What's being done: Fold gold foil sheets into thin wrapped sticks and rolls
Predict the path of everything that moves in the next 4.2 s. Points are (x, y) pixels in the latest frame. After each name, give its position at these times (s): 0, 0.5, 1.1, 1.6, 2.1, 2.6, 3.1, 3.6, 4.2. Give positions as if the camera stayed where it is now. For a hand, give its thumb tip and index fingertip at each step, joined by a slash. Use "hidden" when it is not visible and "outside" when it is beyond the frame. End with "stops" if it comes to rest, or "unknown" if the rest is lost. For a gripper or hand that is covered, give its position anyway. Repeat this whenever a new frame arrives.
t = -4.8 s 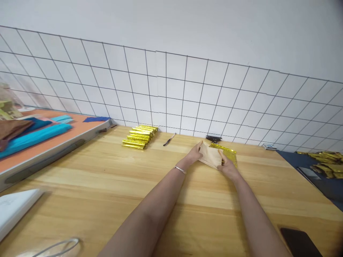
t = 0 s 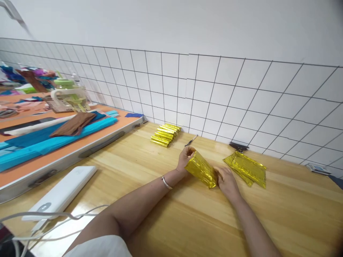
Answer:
gold foil sheet with tan paper backing: (202, 169) (202, 170) (220, 174) (218, 171) (215, 174) (211, 179) (203, 183) (203, 185) (209, 172)
left hand: (196, 153)/(195, 152) (204, 160)/(202, 160) (209, 164)/(208, 163) (210, 169)/(215, 169) (209, 172)/(215, 173) (207, 169)/(212, 169) (206, 165)/(210, 165) (207, 169)/(205, 169) (196, 162)/(197, 160)
right hand: (219, 174)/(216, 169) (205, 178)/(209, 156) (226, 166)/(225, 161) (227, 168)/(227, 155) (224, 169)/(219, 162) (217, 173)/(212, 164) (214, 172)/(213, 177) (216, 171)/(218, 178) (225, 169)/(225, 174)

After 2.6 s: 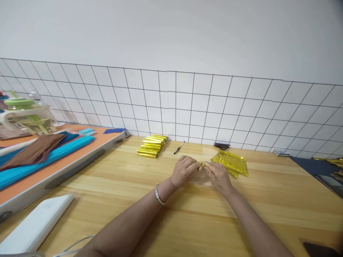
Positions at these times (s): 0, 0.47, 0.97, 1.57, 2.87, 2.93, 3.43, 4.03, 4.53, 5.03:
gold foil sheet with tan paper backing: (202, 176) (196, 181) (196, 185) (200, 171) (198, 176) (198, 176) (200, 182) (197, 175) (195, 179) (195, 181)
left hand: (197, 168)/(202, 166) (196, 165)/(200, 164) (198, 169)/(196, 170) (186, 165)/(187, 163) (190, 175)/(190, 175) (191, 179)/(190, 176) (195, 191)/(196, 177) (202, 185)/(203, 171) (195, 188)/(194, 171) (190, 190)/(190, 171)
right hand: (206, 169)/(201, 163) (204, 169)/(204, 175) (206, 168)/(208, 174) (213, 166)/(214, 170) (209, 171)/(209, 169) (209, 172)/(208, 170) (212, 189)/(205, 174) (191, 175)/(192, 168) (196, 177)/(198, 167) (201, 189)/(202, 171)

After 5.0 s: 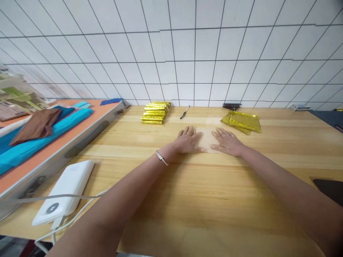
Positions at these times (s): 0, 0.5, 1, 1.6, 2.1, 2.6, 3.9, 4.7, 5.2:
gold foil sheet with tan paper backing: (207, 140) (212, 140) (208, 139) (207, 141) (208, 142) (209, 140) (209, 138) (209, 132) (212, 133)
left hand: (204, 147)/(201, 131) (214, 143)/(212, 131) (214, 145)/(210, 128) (207, 150)/(204, 132) (204, 153)/(204, 134) (198, 155)/(202, 136) (198, 137)/(194, 138) (201, 132)/(195, 120) (200, 129)/(199, 123)
right hand: (214, 146)/(213, 131) (214, 142)/(213, 129) (203, 132)/(203, 125) (214, 148)/(213, 132) (218, 155)/(214, 134) (221, 154)/(217, 135) (221, 141)/(221, 139) (224, 135)/(226, 130) (227, 130)/(225, 130)

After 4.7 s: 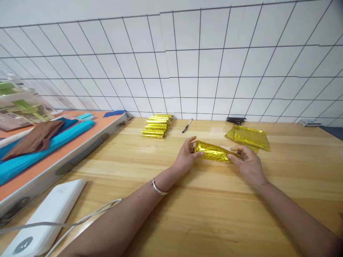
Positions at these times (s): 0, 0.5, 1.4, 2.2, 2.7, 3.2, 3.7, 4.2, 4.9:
gold foil sheet with tan paper backing: (213, 152) (216, 153) (214, 155) (213, 159) (214, 164) (214, 163) (208, 161) stops
left hand: (204, 152)/(198, 138) (203, 150)/(202, 142) (198, 145)/(197, 149) (197, 149)/(195, 154) (202, 158)/(203, 158) (215, 172)/(212, 164) (225, 189)/(218, 164) (208, 190)/(209, 163) (201, 193)/(204, 167)
right hand: (230, 156)/(232, 151) (233, 151)/(231, 150) (234, 152)/(232, 154) (230, 156)/(231, 161) (227, 161)/(231, 163) (228, 161)/(230, 163) (218, 166)/(215, 154) (209, 186)/(205, 163) unknown

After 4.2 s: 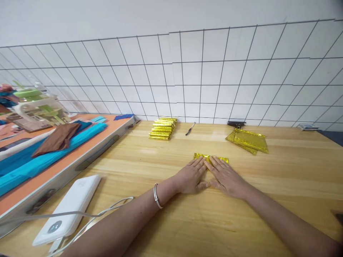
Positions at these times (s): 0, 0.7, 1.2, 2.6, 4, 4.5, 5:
left hand: (210, 186)/(211, 163) (203, 189)/(206, 166) (204, 188)/(207, 165) (202, 177)/(205, 167) (208, 164)/(209, 162) (206, 169)/(211, 159) (205, 180)/(209, 162)

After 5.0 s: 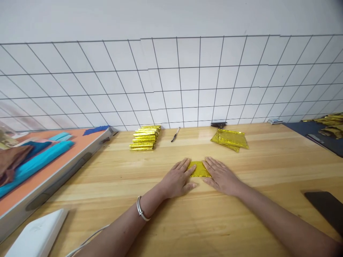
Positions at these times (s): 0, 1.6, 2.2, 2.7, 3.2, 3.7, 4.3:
gold foil sheet with tan paper backing: (199, 169) (201, 168) (196, 161) (198, 161) (197, 161) (199, 160) (194, 162)
left hand: (195, 186)/(197, 166) (199, 175)/(204, 164) (199, 165)/(200, 156) (198, 170)/(200, 157) (195, 168)/(195, 157) (194, 167)/(198, 161) (189, 184)/(193, 169)

